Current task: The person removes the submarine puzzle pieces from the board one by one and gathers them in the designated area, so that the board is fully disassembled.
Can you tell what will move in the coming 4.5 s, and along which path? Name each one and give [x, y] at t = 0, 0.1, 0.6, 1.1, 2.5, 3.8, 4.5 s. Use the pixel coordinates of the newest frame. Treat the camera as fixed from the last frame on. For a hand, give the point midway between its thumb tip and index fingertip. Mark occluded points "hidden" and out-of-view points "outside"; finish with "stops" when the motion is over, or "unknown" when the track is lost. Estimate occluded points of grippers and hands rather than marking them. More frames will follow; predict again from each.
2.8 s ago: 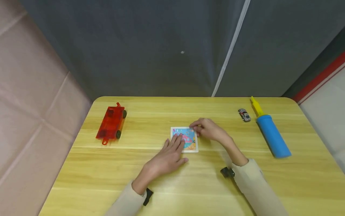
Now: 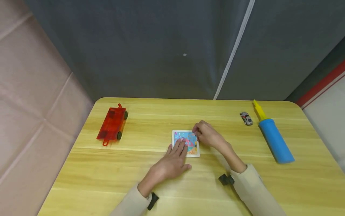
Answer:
light blue corner puzzle piece: [192, 136] [192, 136] [192, 136] [192, 135] [193, 135] [240, 131] [239, 134]
right hand: [195, 133] [195, 133] [194, 133] [193, 134] [194, 134] [242, 129] [239, 130]

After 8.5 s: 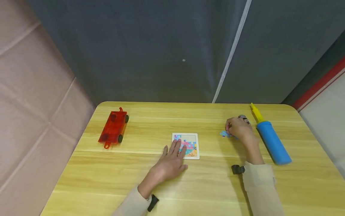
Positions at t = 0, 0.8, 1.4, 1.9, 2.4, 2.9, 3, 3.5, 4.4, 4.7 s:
blue and purple corner puzzle piece: [177, 137] [177, 137] [177, 137] [177, 137] [177, 137] [178, 138] [178, 137] [192, 132] [210, 133] [209, 134]
right hand: [229, 131] [179, 132] [180, 137] [184, 138] [183, 136] [181, 135] [180, 135] [196, 129] [214, 130] [213, 131]

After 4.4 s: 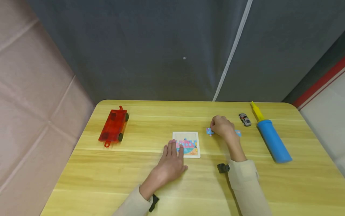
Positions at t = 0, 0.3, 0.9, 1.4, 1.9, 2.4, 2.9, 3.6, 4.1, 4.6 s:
pink and blue puzzle piece with dark spot: [194, 145] [194, 145] [194, 145] [194, 145] [192, 144] [213, 139] [239, 145] stops
right hand: [214, 129] [213, 130] [194, 141] [194, 142] [194, 141] [215, 137] [242, 143] [244, 143] [225, 143] [187, 140]

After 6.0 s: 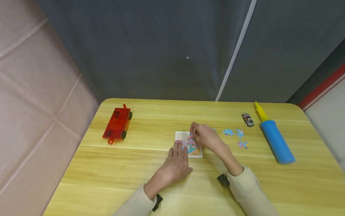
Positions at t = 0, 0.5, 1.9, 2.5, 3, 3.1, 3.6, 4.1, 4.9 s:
pink center puzzle piece: [191, 140] [218, 136] [229, 142] stops
right hand: [193, 136] [221, 132] [232, 140] [232, 142] [233, 142] [233, 141] [218, 132] [183, 139] [184, 142]

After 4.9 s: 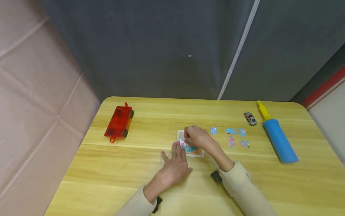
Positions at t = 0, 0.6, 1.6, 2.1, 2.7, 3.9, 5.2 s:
pink and blue edge puzzle piece: [183, 143] [183, 142] [219, 140] [215, 141] [215, 140] hidden hidden
left hand: [188, 160] [188, 160] [188, 160] [188, 160] [188, 160] [196, 163] [195, 163]
right hand: [186, 141] [186, 139] [222, 140] [221, 140] [219, 139] [200, 147] [198, 146]

